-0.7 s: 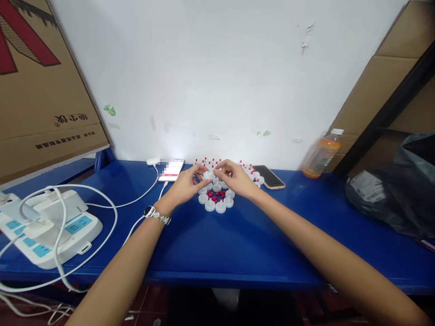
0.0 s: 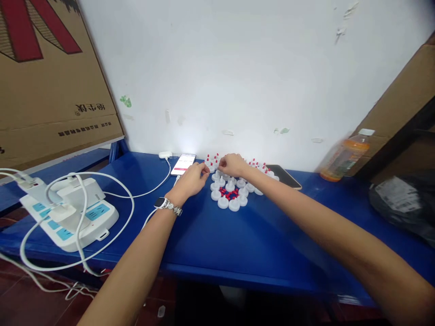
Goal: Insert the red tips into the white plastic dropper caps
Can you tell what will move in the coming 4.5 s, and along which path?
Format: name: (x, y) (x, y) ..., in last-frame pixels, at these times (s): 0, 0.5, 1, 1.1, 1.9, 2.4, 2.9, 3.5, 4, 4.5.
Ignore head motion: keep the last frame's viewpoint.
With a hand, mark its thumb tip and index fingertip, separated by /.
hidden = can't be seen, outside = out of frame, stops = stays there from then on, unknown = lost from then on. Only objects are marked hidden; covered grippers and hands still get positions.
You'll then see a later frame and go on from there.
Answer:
white plastic dropper cap: hidden (213, 164) (234, 170) (235, 170) (222, 166) (230, 164) (228, 172) hidden hidden hidden
white plastic dropper cap: hidden hidden hidden hidden hidden hidden hidden (224, 165) (237, 168) (219, 159)
left hand: (207, 174)/(210, 173) (208, 171)/(207, 166) (241, 180)/(239, 166) (240, 176)/(239, 169) (224, 169)/(224, 160) (229, 176)/(226, 163) (223, 179)/(220, 175) (223, 177)/(220, 175) (238, 174)/(237, 166) (225, 159)/(224, 170)
right hand: (219, 168)/(220, 169) (214, 159)/(215, 161) (240, 162)/(245, 177) (241, 160)/(244, 178) (242, 171)/(249, 184) (235, 160)/(235, 161) (230, 168)/(227, 168) (225, 160)/(227, 162) (241, 166)/(243, 178) (252, 160)/(255, 176)

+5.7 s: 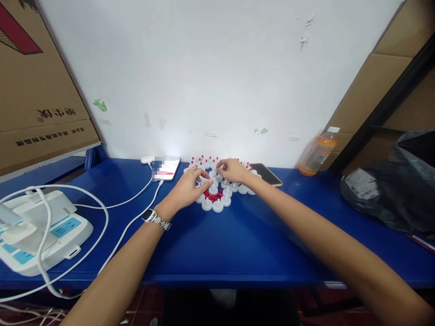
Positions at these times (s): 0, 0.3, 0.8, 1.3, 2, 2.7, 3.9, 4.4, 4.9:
white plastic dropper cap: hidden hidden hidden (217, 166) (216, 171) (194, 163) (202, 178) stops
left hand: (213, 181)/(209, 181) (212, 180)/(210, 181) (214, 180)/(212, 182) (214, 181)/(211, 182) (220, 179)/(218, 166) (199, 160)/(199, 167) (207, 182)/(204, 175) (210, 183)/(208, 176) (210, 182)/(207, 180)
right hand: (219, 169)/(218, 170) (222, 170)/(222, 170) (224, 167)/(221, 168) (215, 163)/(220, 162) (221, 164)/(223, 180) (220, 175)/(227, 185) (212, 157)/(211, 160) (216, 159)/(215, 162) (213, 165)/(212, 167)

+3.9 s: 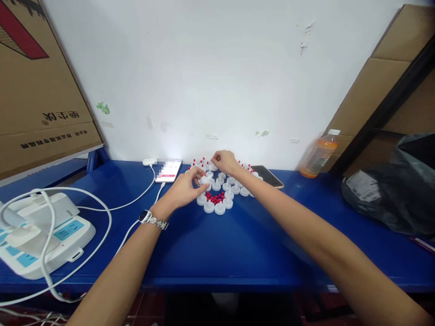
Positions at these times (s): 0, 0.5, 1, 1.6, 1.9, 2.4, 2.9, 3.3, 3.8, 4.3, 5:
white plastic dropper cap: (205, 180) (208, 181) (207, 181) (209, 181) (211, 182) (214, 183) hidden hidden hidden hidden hidden
white plastic dropper cap: hidden hidden hidden hidden hidden hidden hidden (209, 168) (215, 174) (217, 174) (208, 179)
left hand: (209, 185)/(206, 177) (212, 186)/(210, 178) (212, 184)/(209, 182) (214, 185)/(211, 177) (215, 187)/(211, 179) (207, 180)/(206, 179) (205, 179)/(205, 180) (202, 179)/(203, 181) (218, 180)/(215, 170) (224, 180)/(221, 175) (214, 185)/(209, 177)
right hand: (213, 159)/(213, 162) (218, 161)/(217, 164) (215, 167)/(214, 169) (210, 168)/(210, 166) (212, 179)/(214, 181) (217, 181)/(215, 183) (214, 171)/(214, 171) (207, 163)/(209, 163) (220, 169)/(224, 176) (222, 166)/(225, 183) (211, 176)/(211, 176)

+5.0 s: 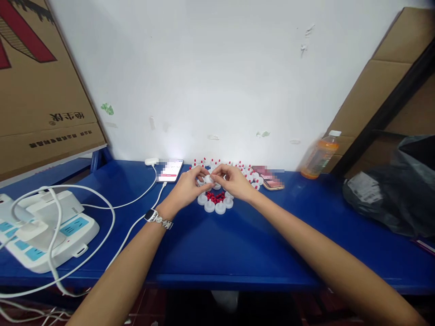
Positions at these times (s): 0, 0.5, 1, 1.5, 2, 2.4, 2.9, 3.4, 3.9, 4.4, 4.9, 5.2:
white plastic dropper cap: (209, 179) (210, 169) hidden hidden hidden hidden hidden hidden hidden hidden hidden hidden
white plastic dropper cap: hidden hidden (205, 164) (208, 167) (218, 176) (217, 173) (208, 179) (223, 169) (220, 170) hidden hidden hidden
white plastic dropper cap: hidden hidden hidden hidden hidden hidden hidden hidden hidden (215, 166) (219, 163) (218, 177)
left hand: (215, 185)/(210, 177) (207, 180)/(202, 180) (207, 180)/(202, 182) (211, 176)/(205, 162) (223, 181)/(223, 173) (218, 169)/(214, 184) (212, 184)/(210, 176) (213, 183)/(208, 180) (214, 185)/(209, 184) (214, 185)/(210, 185) (212, 179)/(210, 167) (222, 184)/(222, 172)
right hand: (212, 176)/(212, 176) (208, 163)/(208, 164) (204, 159)/(206, 157) (212, 162)/(215, 166) (224, 165)/(228, 182) (222, 166)/(227, 183) (217, 184)/(218, 182) (224, 162)/(222, 163) (219, 166)/(218, 167) (214, 162)/(217, 161) (222, 155)/(220, 162) (222, 170)/(225, 185)

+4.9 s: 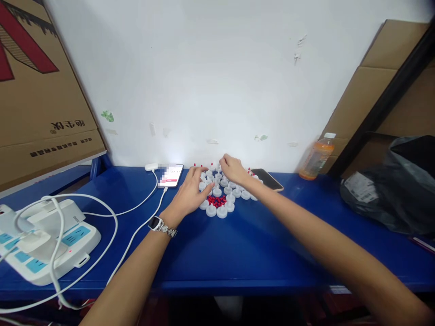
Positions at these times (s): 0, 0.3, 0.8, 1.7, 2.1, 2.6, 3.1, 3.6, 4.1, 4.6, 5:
white plastic dropper cap: (219, 168) (219, 181) (201, 172) (215, 171) (215, 173) hidden hidden hidden hidden hidden hidden
white plastic dropper cap: hidden hidden hidden hidden hidden (213, 168) (220, 180) (216, 177) (213, 183) (212, 168) hidden
left hand: (213, 184)/(210, 171) (224, 188)/(223, 176) (206, 172)/(206, 173) (213, 187)/(208, 188) (215, 188)/(209, 188) (212, 186)/(208, 184) (224, 188)/(222, 176) (216, 176)/(216, 183) (217, 190)/(214, 181) (206, 188)/(202, 192) (200, 188)/(201, 191)
right hand: (222, 159)/(220, 166) (223, 174)/(226, 189) (227, 176)/(233, 189) (215, 168)/(214, 168) (214, 168)/(214, 168) (212, 161)/(214, 160) (223, 175)/(228, 189) (230, 168)/(233, 185) (216, 180)/(217, 182) (212, 164)/(211, 164) (203, 164)/(205, 163)

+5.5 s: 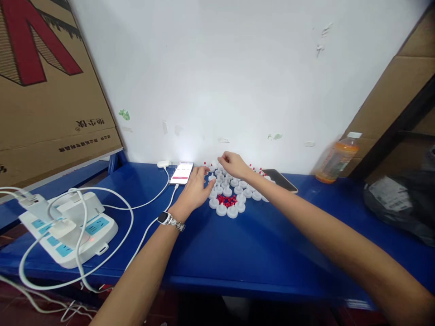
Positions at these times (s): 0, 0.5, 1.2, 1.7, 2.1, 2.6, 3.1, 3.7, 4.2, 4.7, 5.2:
white plastic dropper cap: (220, 167) (231, 182) (221, 173) (225, 182) (225, 161) (217, 169) hidden hidden hidden hidden hidden
white plastic dropper cap: hidden hidden hidden hidden hidden hidden (210, 169) (230, 179) (216, 170) (217, 183) (202, 186)
left hand: (215, 180)/(211, 172) (237, 189)/(236, 178) (227, 175)/(224, 175) (228, 189)/(225, 179) (218, 181)/(210, 188) (219, 186)/(213, 194) (219, 185)/(213, 193) (234, 186)/(231, 177) (219, 171)/(221, 176) (222, 188)/(219, 180) (206, 191)/(203, 185)
right hand: (218, 158)/(221, 164) (237, 173)/(238, 188) (242, 168)/(246, 185) (233, 179)/(231, 178) (228, 158)/(227, 159) (218, 164)/(216, 165) (211, 165)/(212, 164) (235, 175)/(238, 183) (245, 168)/(245, 185) (226, 180)/(224, 179) (208, 176)/(207, 179)

